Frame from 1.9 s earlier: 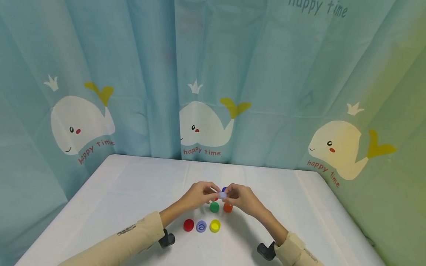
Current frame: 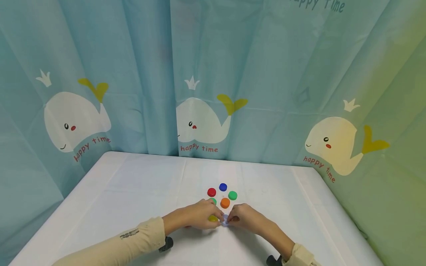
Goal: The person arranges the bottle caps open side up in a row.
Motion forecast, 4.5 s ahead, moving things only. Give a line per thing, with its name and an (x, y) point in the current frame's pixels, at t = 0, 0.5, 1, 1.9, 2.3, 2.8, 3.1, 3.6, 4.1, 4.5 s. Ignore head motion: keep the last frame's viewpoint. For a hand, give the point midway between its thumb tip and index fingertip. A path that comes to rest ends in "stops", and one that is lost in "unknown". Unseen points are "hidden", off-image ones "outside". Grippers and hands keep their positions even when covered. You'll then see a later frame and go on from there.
green bottle cap: (213, 201) (213, 201) (213, 201) (211, 203) (212, 202) (212, 197) (213, 193) (222, 197) (233, 207) (238, 216)
left hand: (222, 225) (221, 217) (210, 197) (208, 205) (208, 206) (210, 200) (213, 195) (222, 201) (229, 208) (232, 218)
right hand: (228, 225) (228, 224) (224, 207) (211, 204) (210, 206) (210, 200) (214, 194) (224, 202) (236, 212) (241, 222)

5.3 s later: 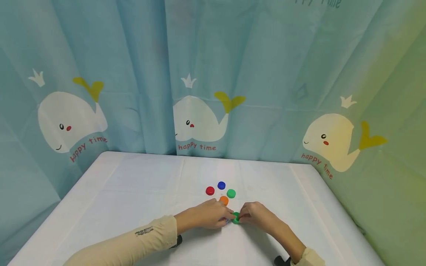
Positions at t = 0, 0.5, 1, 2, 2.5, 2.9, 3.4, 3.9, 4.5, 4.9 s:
red bottle cap: (210, 191) (210, 191) (210, 191) (210, 190) (213, 187) (213, 181) (217, 181) (229, 189) (244, 205) (248, 212)
left hand: (231, 220) (218, 199) (205, 193) (207, 193) (211, 186) (213, 184) (216, 184) (228, 192) (241, 213) (244, 219)
right hand: (240, 221) (237, 215) (226, 194) (210, 193) (213, 190) (214, 186) (218, 185) (231, 195) (247, 212) (251, 218)

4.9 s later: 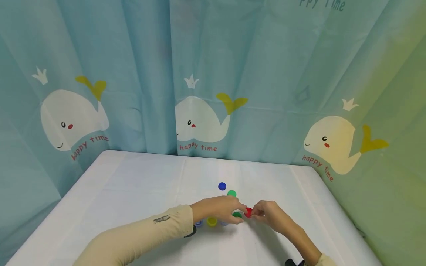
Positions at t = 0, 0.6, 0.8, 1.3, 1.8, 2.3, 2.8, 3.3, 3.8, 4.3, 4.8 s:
left hand: (245, 220) (245, 224) (245, 225) (244, 224) (232, 196) (216, 185) (217, 187) (217, 190) (216, 186) (220, 182) (220, 189)
right hand: (252, 219) (253, 223) (252, 225) (251, 225) (249, 210) (241, 196) (224, 189) (221, 190) (224, 186) (223, 185) (221, 191)

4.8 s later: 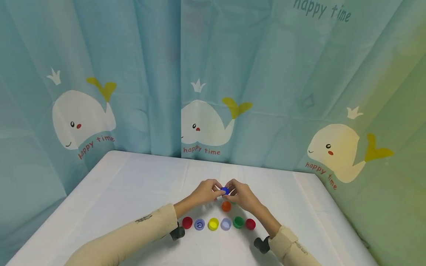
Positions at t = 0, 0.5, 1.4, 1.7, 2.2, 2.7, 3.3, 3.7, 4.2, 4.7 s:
dark blue bottle cap: (225, 191) (225, 195) (231, 202) (232, 202) (238, 207) (249, 211) (262, 221) (261, 226) stops
left hand: (223, 192) (223, 197) (229, 202) (230, 202) (236, 206) (247, 216) (258, 227) (255, 232) (256, 234) (258, 224)
right hand: (224, 194) (225, 198) (233, 204) (233, 206) (239, 211) (253, 218) (266, 228) (265, 232) stops

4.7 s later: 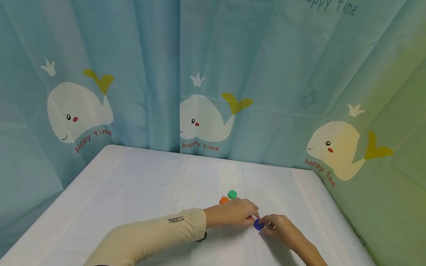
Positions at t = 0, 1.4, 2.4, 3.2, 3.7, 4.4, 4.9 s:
orange bottle cap: (224, 200) (224, 200) (224, 197) (225, 192) (227, 190) (242, 200) (255, 206)
left hand: (256, 221) (218, 198) (222, 195) (226, 190) (225, 191) (241, 202) (251, 212)
right hand: (260, 229) (229, 201) (223, 199) (226, 193) (228, 194) (244, 205) (257, 213)

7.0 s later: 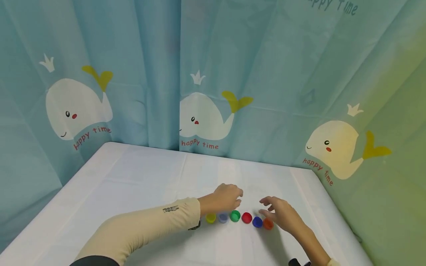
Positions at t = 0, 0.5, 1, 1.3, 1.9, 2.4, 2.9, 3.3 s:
left hand: (241, 202) (222, 193) (221, 195) (222, 196) (226, 187) (223, 193) (222, 198) (231, 199)
right hand: (260, 209) (238, 194) (230, 194) (229, 195) (227, 188) (227, 196) (227, 201) (236, 203)

